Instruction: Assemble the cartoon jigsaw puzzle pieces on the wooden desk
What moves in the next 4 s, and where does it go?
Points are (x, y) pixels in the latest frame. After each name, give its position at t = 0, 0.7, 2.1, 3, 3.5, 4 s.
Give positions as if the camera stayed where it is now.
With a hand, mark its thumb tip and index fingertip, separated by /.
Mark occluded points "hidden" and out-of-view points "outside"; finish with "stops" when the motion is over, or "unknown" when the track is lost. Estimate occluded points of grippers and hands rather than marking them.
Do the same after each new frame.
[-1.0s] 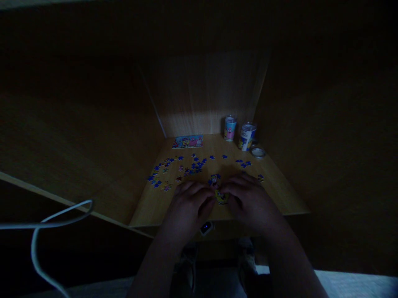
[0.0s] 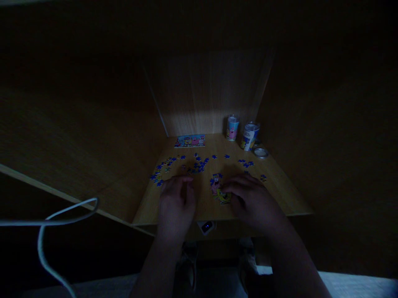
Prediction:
pink puzzle piece: hidden hidden (202, 196) (209, 193) (211, 194) (213, 197)
left hand: (188, 186)/(193, 182) (184, 187)/(191, 173) (192, 191)/(203, 189) (204, 197)/(206, 196) (208, 197)/(209, 196) (210, 200)/(215, 198)

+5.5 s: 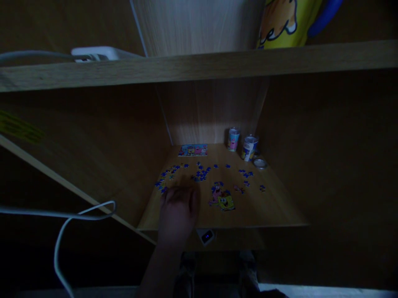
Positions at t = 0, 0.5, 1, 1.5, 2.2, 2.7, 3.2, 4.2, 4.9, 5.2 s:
light pink puzzle piece: hidden (200, 194) (202, 194) (203, 194) (204, 194) (209, 196) (212, 199) stops
left hand: (193, 194)/(195, 191) (196, 196)/(200, 196) (200, 196)/(200, 196) (200, 196)/(203, 194) (203, 198)/(205, 195) (206, 196)/(210, 196) (210, 198)/(214, 198) (206, 205)/(217, 205) (206, 199)/(214, 199) (206, 203)/(215, 206)

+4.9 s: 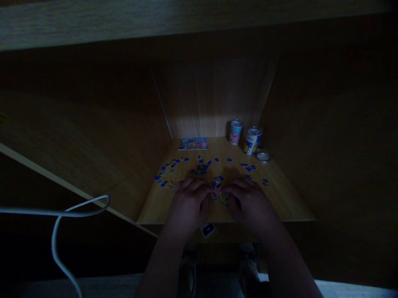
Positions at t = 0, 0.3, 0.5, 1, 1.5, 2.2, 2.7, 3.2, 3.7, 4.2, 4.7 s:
pink and yellow puzzle piece: (171, 187) (171, 187) (171, 187) hidden hidden hidden hidden (176, 188) (186, 191) (197, 195) (210, 198)
left hand: (206, 193)/(215, 194) (206, 197)/(215, 200) (206, 198)/(215, 201) (197, 200)/(208, 202) (154, 200)/(162, 195) (178, 199)/(181, 194) (183, 198)/(187, 191) (166, 198)/(175, 189) (176, 195)/(181, 195) (189, 198)/(193, 201) (205, 203)/(212, 198)
right hand: (231, 196)/(220, 194) (231, 196)/(220, 194) (231, 196)/(220, 194) (233, 194)/(220, 187) (241, 188)/(232, 186) (240, 189)/(233, 189) (240, 189)/(232, 189) (288, 182)/(278, 180) (292, 181)/(282, 177) (275, 188)/(264, 178) (257, 185)/(250, 178)

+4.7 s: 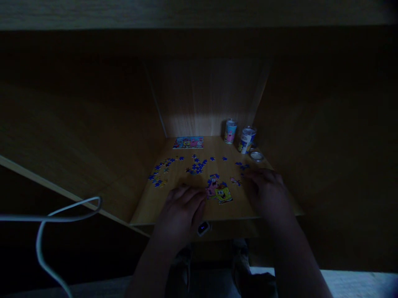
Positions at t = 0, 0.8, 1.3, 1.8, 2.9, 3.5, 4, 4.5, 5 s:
blue and pink puzzle piece: (243, 175) (243, 176) (242, 176) (240, 177) (208, 203) (205, 188) (205, 189) stops
left hand: (201, 202)/(208, 197) (206, 206)/(212, 203) (205, 206)/(212, 204) (204, 206)/(212, 203) (207, 207)/(211, 198) (202, 192)/(203, 187) (193, 193)/(205, 191) (200, 196)/(211, 195) (199, 195)/(208, 198)
right hand: (251, 183)/(244, 176) (247, 179)/(248, 179) (245, 178)/(246, 178) (244, 178)/(244, 179) (210, 203)/(206, 208) (222, 194)/(211, 194) (222, 196)/(211, 199) stops

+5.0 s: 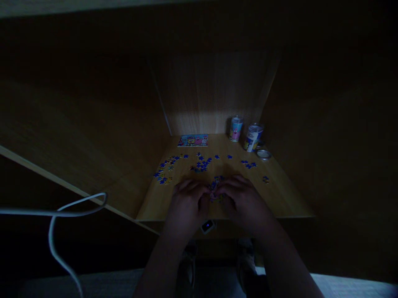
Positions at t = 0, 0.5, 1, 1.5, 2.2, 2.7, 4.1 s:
left hand: (204, 193)/(212, 196) (206, 194)/(214, 195) (207, 196)/(216, 192) (206, 196)/(215, 191) (207, 198)/(215, 190) (194, 190)/(203, 183) (209, 200)/(219, 196)
right hand: (226, 196)/(215, 198) (226, 196)/(215, 199) (226, 196)/(215, 198) (226, 196)/(215, 198) (226, 196)/(215, 197) (236, 187)/(226, 187) (237, 181)/(240, 179)

